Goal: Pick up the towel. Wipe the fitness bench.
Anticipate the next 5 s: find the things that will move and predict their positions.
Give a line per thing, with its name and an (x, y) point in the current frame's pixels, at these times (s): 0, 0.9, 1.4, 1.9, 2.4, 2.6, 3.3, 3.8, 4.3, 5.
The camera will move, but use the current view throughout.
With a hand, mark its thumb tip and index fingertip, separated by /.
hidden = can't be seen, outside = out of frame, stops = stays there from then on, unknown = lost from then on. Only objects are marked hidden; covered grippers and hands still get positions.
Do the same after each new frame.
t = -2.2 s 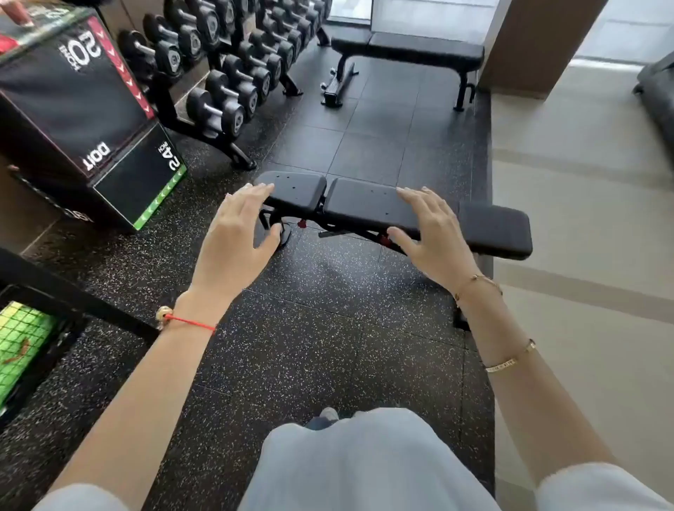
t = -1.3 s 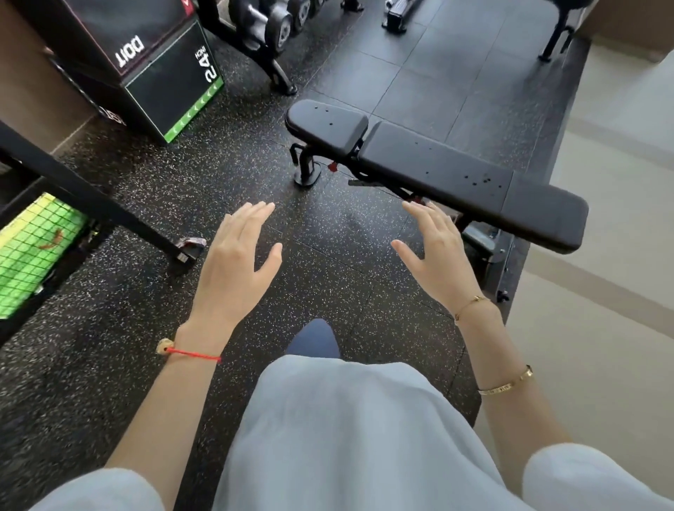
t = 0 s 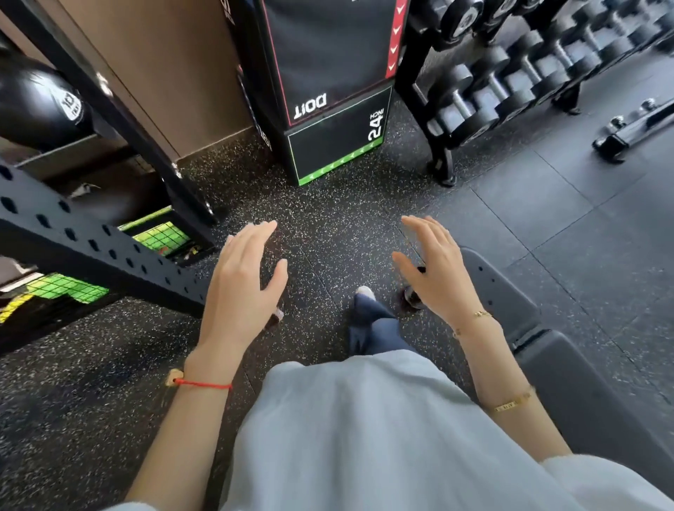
red towel: outside outside outside outside outside outside outside outside (337, 3) (390, 144)
left hand: (280, 260)/(273, 223) (283, 14)/outside outside outside outside outside outside outside outside (372, 74)/(388, 72)
right hand: (397, 253)/(405, 219) (353, 14)/outside outside outside outside outside outside outside outside (400, 129)/(416, 125)

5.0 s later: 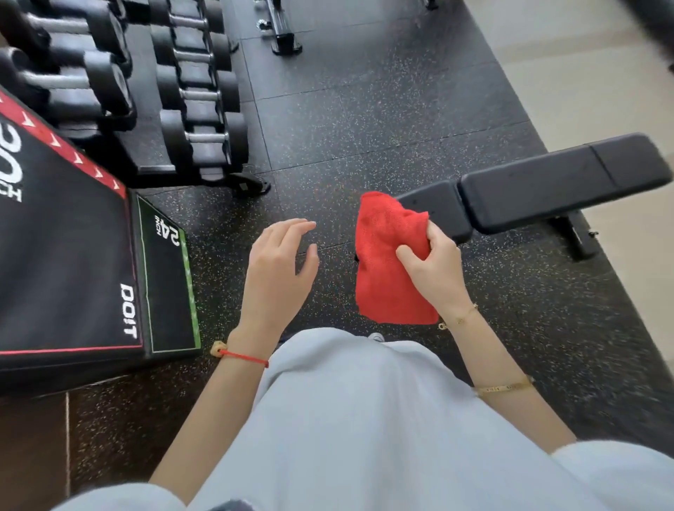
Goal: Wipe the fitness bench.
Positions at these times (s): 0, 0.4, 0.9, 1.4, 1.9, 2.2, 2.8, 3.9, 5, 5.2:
red towel: (392, 260) (475, 250) (492, 201) (493, 192) (445, 211) (429, 215) (435, 222) (440, 203) (416, 211) (423, 220)
left hand: (309, 248)/(311, 227) (392, 237)/(393, 220) (419, 184)/(419, 171) (435, 193)/(432, 183) (406, 218)/(405, 208) (396, 224)/(395, 213) (396, 221)/(395, 215) (398, 221)/(397, 214) (391, 222)/(387, 210) (391, 223)/(387, 212)
right hand: (400, 247)/(400, 228) (485, 237)/(485, 222) (499, 191)/(500, 179) (496, 180)/(495, 174) (442, 204)/(443, 199) (431, 209)/(436, 196) (422, 227)/(419, 209) (431, 200)/(424, 188) (405, 212)/(398, 197) (414, 224)/(405, 209)

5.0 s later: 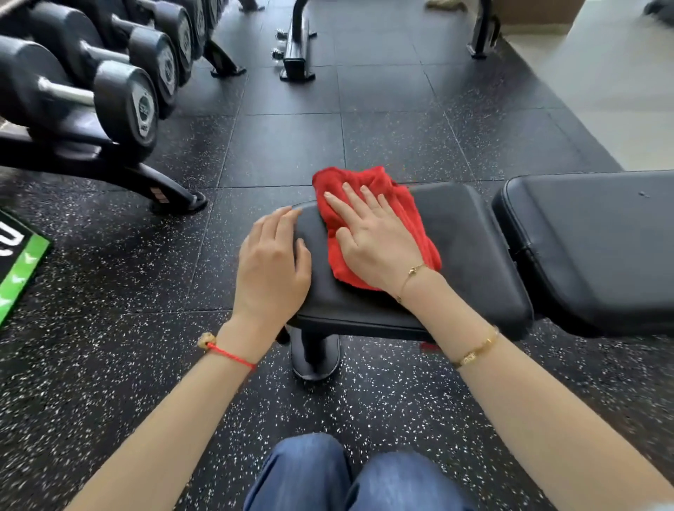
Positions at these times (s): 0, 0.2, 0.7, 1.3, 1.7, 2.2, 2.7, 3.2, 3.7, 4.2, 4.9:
red towel: (371, 224) (382, 249) (464, 260) (386, 260) (321, 258) (389, 257) (416, 233) (462, 215) (456, 223) (457, 247) (410, 218)
left hand: (297, 245)/(295, 213) (298, 246)/(295, 218) (300, 247)/(297, 225) (283, 264)/(281, 239) (253, 273)/(256, 251) (304, 245)/(304, 221) (318, 246)/(319, 227) (317, 247)/(321, 226) (317, 247)/(319, 223) (316, 248)/(320, 224) (298, 255)/(304, 230)
right hand: (342, 225)/(330, 187) (358, 258)/(339, 216) (434, 263)/(420, 220) (365, 266)/(344, 224) (293, 271)/(272, 230) (361, 262)/(345, 220) (389, 231)/(380, 194) (435, 207)/(430, 176) (430, 217)/(422, 185) (429, 250)/(425, 208) (379, 211)/(376, 179)

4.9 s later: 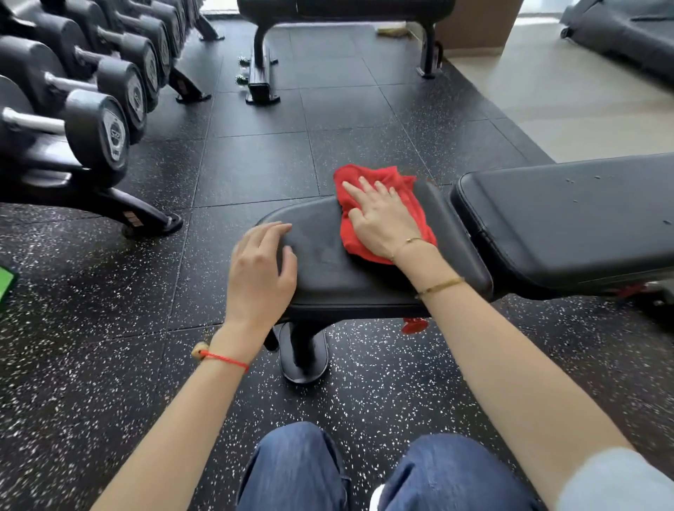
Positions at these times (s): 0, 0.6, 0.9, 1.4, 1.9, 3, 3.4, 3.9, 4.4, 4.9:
red towel: (381, 213) (396, 235) (415, 242) (431, 225) (426, 219) (431, 218) (429, 238) (454, 220) (562, 204) (538, 204)
left hand: (285, 251)/(288, 229) (277, 247)/(277, 225) (340, 232)/(339, 212) (356, 245)/(356, 231) (356, 245)/(357, 230) (353, 246)/(357, 228) (353, 246)/(353, 228) (368, 240)/(367, 222) (468, 215)/(465, 200) (461, 221)/(459, 210)
right hand: (353, 208)/(348, 181) (374, 240)/(362, 208) (391, 246)/(381, 210) (405, 221)/(402, 192) (414, 218)/(394, 193) (424, 219)/(400, 194) (418, 249)/(392, 220) (457, 213)/(431, 195) (560, 202)/(538, 171) (511, 209)/(496, 180)

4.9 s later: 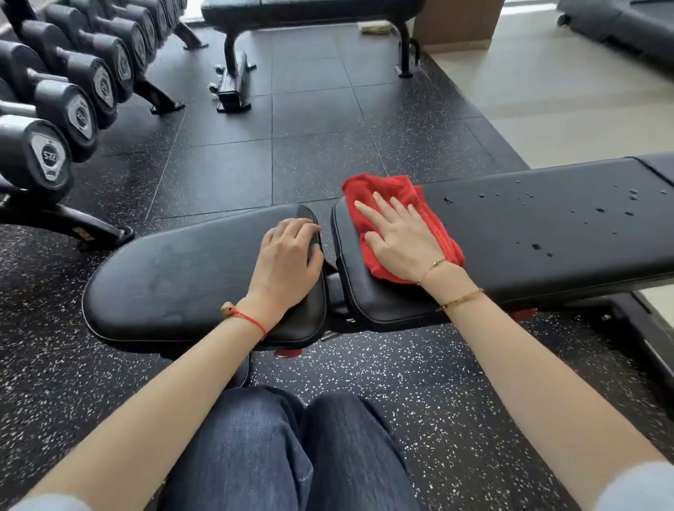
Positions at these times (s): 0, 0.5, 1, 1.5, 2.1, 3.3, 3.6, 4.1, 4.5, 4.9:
red towel: (398, 227) (416, 216) (435, 218) (432, 245) (422, 243) (448, 212) (434, 252) (448, 235) (478, 213) (500, 240)
left hand: (311, 247)/(315, 234) (315, 251)/(318, 236) (314, 253)/(317, 239) (308, 253)/(316, 238) (314, 249)/(320, 236) (367, 274)/(368, 254) (367, 274)/(363, 250) (366, 274)/(366, 252) (366, 274)/(366, 253) (375, 269)/(372, 247)
right hand: (368, 233)/(358, 201) (389, 218)/(382, 188) (407, 219)/(399, 190) (411, 248)/(394, 216) (401, 245)/(386, 212) (426, 212)/(412, 184) (416, 267)/(390, 232) (426, 246)/(403, 215) (452, 218)/(436, 191) (479, 254)/(453, 223)

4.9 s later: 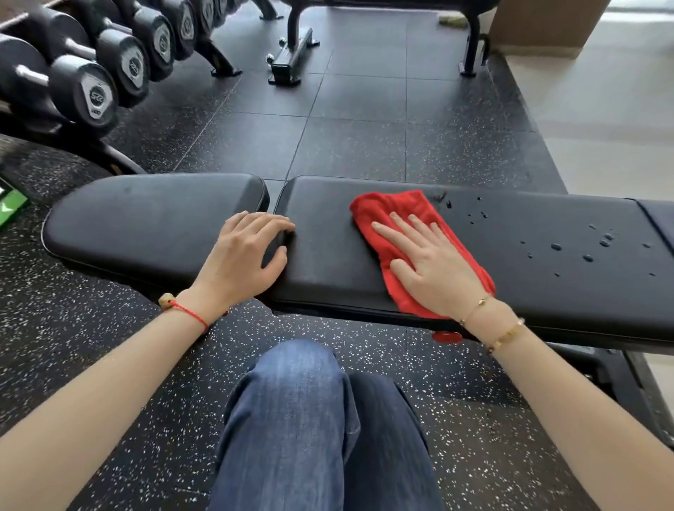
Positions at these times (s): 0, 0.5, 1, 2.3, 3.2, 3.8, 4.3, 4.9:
red towel: (419, 251) (424, 251) (412, 240) (444, 268) (464, 220) (478, 213) (479, 232) (482, 238)
left hand: (281, 248)/(290, 227) (338, 243)/(337, 221) stops
right hand: (395, 260)/(377, 222) (396, 262)/(382, 223) (387, 245)/(373, 209) (423, 281)/(399, 241) (437, 216)/(432, 186) (451, 205)/(447, 177) (456, 228)/(444, 198) (459, 235)/(447, 203)

